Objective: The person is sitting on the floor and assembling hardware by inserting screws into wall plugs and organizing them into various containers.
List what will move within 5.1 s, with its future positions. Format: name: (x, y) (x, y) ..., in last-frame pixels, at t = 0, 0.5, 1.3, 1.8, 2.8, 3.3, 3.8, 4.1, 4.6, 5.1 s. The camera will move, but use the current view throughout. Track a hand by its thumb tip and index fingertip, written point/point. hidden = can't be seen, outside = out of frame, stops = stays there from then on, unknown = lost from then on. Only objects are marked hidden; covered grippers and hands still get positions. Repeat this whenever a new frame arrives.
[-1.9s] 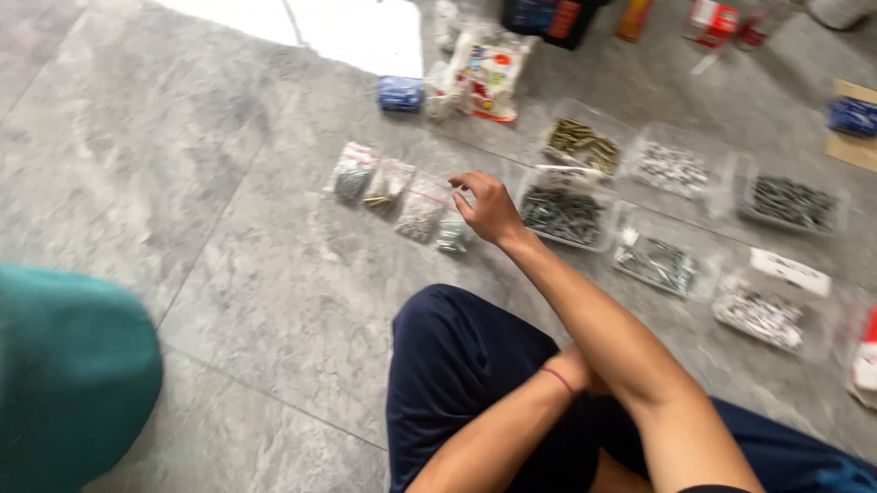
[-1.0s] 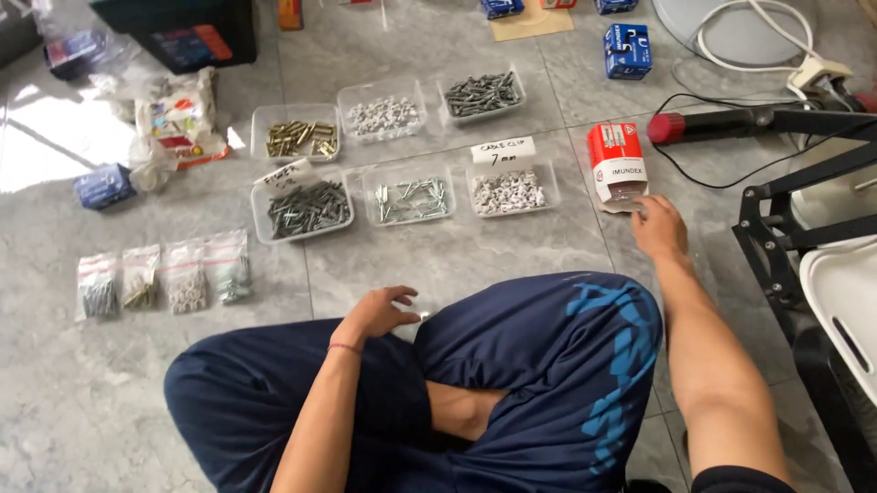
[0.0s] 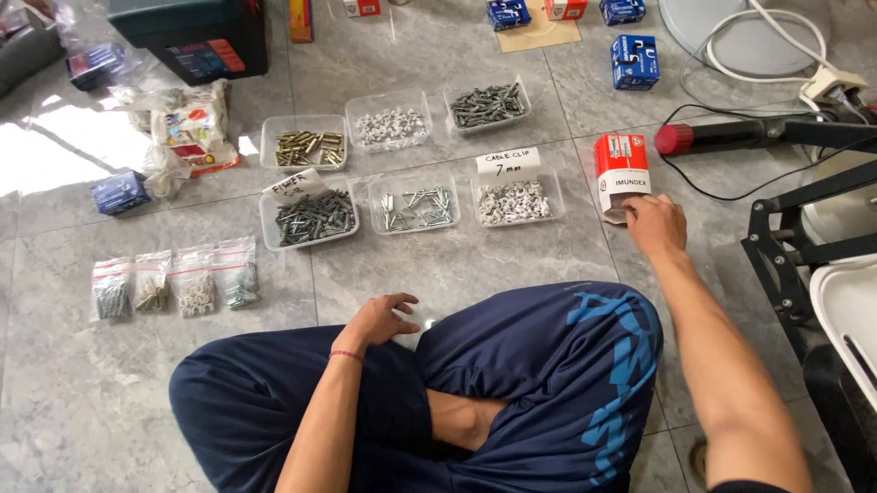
small clear zip bag: hidden (459, 261) (406, 284) hidden hidden hidden (433, 273) stops
left hand: (415, 333)/(415, 304) (429, 302)/(415, 259) (417, 298)/(411, 291) (398, 292)/(396, 286) (419, 282)/(422, 280) stops
right hand: (628, 214)/(624, 208) (469, 263)/(461, 258) (417, 277)/(413, 275) (629, 210)/(621, 176) (312, 131)/(312, 136) (309, 126)/(315, 132) (303, 135)/(311, 130) (313, 137)/(316, 132) (314, 130)/(315, 126) (308, 136)/(313, 131)

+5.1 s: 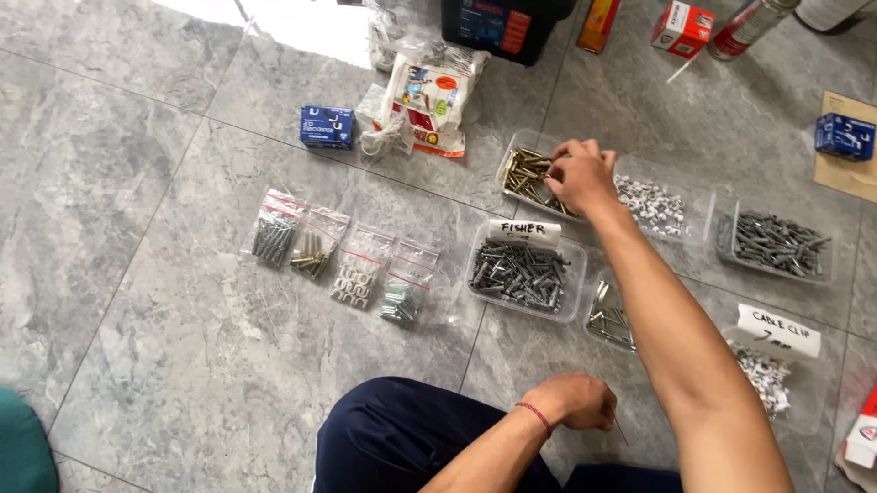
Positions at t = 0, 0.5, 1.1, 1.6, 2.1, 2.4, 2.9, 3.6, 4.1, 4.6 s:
bunch of brass anchor bolts: hidden hidden (545, 173) (554, 168) (574, 168) (571, 176) (578, 180) (565, 171) (559, 167) (569, 171)
right hand: (545, 183)/(552, 180) (546, 185)/(551, 189) (542, 179)/(546, 175) (561, 163)/(558, 154) (583, 145)/(573, 146) (571, 159)/(564, 157) (579, 168)/(567, 178) (565, 171)/(568, 173) (558, 171)/(562, 174) (567, 154)/(560, 163)

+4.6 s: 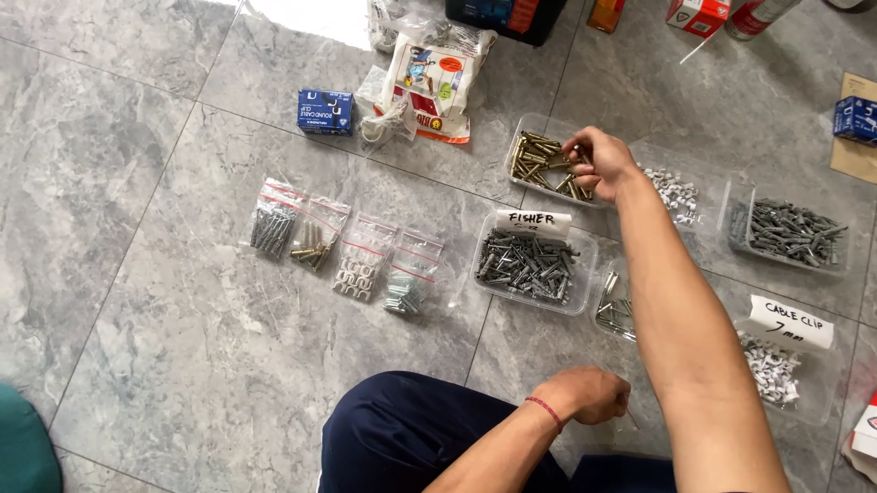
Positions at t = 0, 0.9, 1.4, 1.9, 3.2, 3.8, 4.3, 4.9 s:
bunch of brass anchor bolts: (577, 155) hidden hidden hidden hidden hidden (581, 128) (591, 141)
left hand: (614, 411)/(614, 408) (614, 422)/(617, 427) (613, 428)/(617, 429) (615, 430)/(618, 430) (611, 433)/(613, 432) (613, 430)/(615, 430) (617, 424)/(616, 423) (612, 420)/(615, 420)
right hand: (575, 136)/(568, 146) (556, 152)/(556, 155) (547, 153)/(551, 156) (553, 149)/(557, 152) (552, 164)/(554, 164) (549, 157)/(548, 153) (590, 123)/(585, 120) (596, 130)/(593, 123)

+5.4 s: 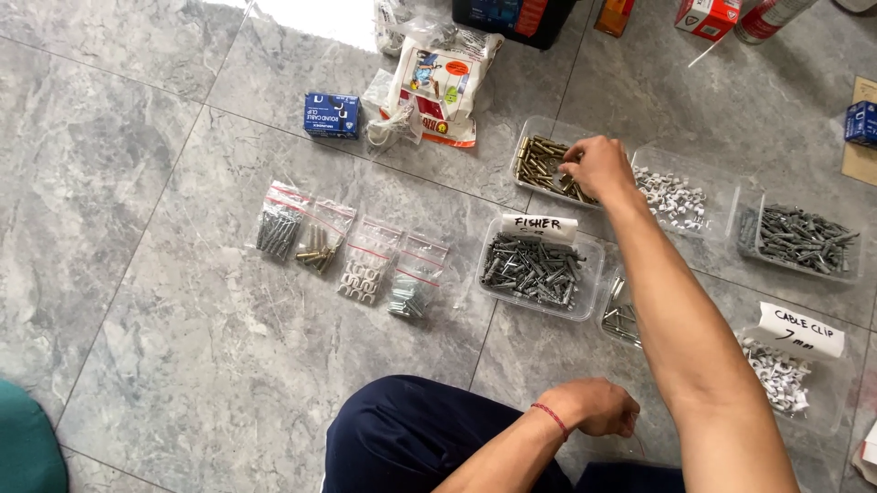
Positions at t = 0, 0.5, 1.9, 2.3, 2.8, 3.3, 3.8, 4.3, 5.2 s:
small clear zip bag: hidden hidden (549, 369) (575, 436) (568, 441) (577, 451) stops
bunch of brass anchor bolts: (571, 159) hidden (631, 387) (628, 421) hidden hidden hidden hidden hidden
brass anchor bolt: hidden hidden hidden hidden (599, 401) (605, 409) (604, 411) (612, 417) (612, 419)
left hand: (619, 431)/(620, 432) (620, 424)/(622, 423) (540, 383)/(540, 359) (606, 431)/(597, 405) (605, 422)/(599, 407) (611, 430)/(605, 412) (610, 430)/(606, 413) (617, 436)/(614, 421) (617, 439)/(613, 424)
right hand: (563, 164)/(565, 160) (556, 168)/(559, 168) (633, 385)/(626, 364) (630, 419)/(623, 394) (635, 399)/(626, 376) (698, 390)/(693, 381) (744, 409)/(763, 412) (720, 395)/(736, 387) (628, 398)/(633, 387)

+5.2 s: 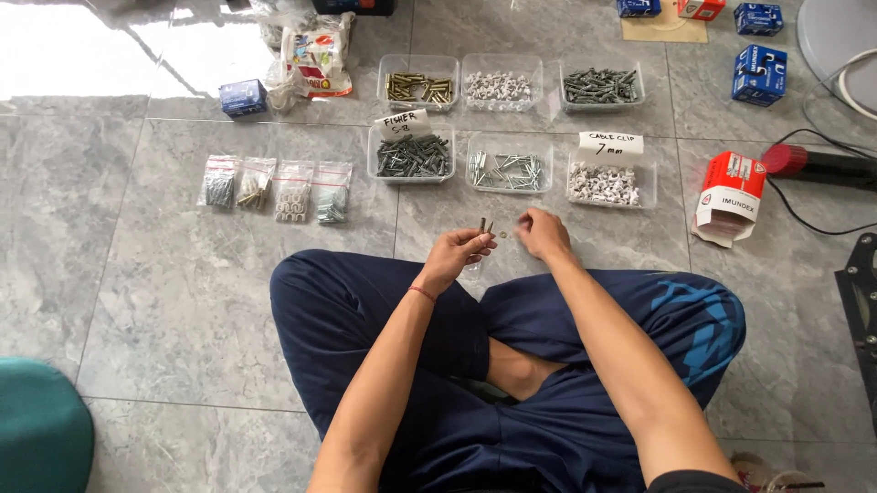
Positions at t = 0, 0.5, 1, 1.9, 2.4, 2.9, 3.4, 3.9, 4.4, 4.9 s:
bunch of brass anchor bolts: hidden (503, 231) (518, 218) (545, 225) (569, 220) (552, 237) (516, 238) (501, 249) (510, 237) (518, 226)
brass anchor bolt: (485, 226) (485, 226) (507, 222) (529, 231) (530, 234) (531, 237) (493, 226) (489, 241) (463, 258) (444, 238)
left hand: (489, 235)/(491, 234) (492, 239)/(490, 233) (505, 238)/(503, 219) (523, 245)/(525, 226) (526, 246)/(522, 225) (524, 248)/(520, 227) (499, 231)/(483, 203) (490, 243)/(484, 231) (475, 268)/(465, 231) (434, 244)/(439, 224)
right hand: (516, 230)/(519, 223) (487, 232)/(487, 224) (509, 224)/(513, 216) (536, 231)/(542, 218) (555, 222)/(559, 211) (538, 241)/(546, 232) (507, 244)/(502, 211) (476, 260)/(502, 259) (469, 279)/(473, 275) (504, 245)/(505, 232)

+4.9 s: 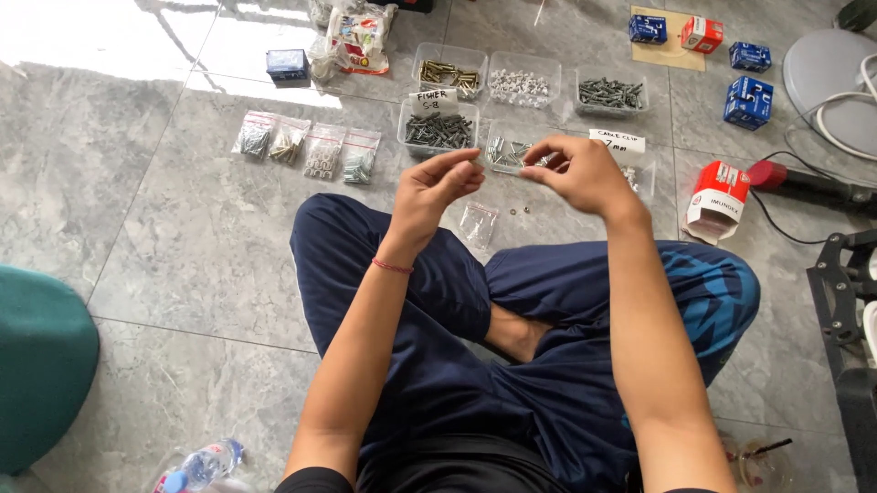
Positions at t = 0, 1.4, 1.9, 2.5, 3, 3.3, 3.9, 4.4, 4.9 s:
bunch of brass anchor bolts: (543, 160) (524, 204) (522, 209) (524, 204) (517, 206) (514, 201) (508, 190) stops
brass anchor bolt: (477, 162) (466, 176) (469, 180) (470, 176) (474, 182) (473, 180) (487, 186) stops
left hand: (468, 165)/(473, 150) (459, 161)/(457, 164) (463, 166)/(460, 165) (466, 164)/(460, 162) (472, 168)/(465, 168) (473, 168)/(466, 168) (482, 171)/(474, 174) (486, 173)/(477, 173) (491, 176)/(480, 172)
right hand: (528, 176)/(530, 167) (519, 216)/(519, 207) (518, 213)/(521, 211) (518, 217)/(517, 208) (513, 220)/(512, 209) (511, 221)/(513, 216) (493, 200)/(495, 196) stops

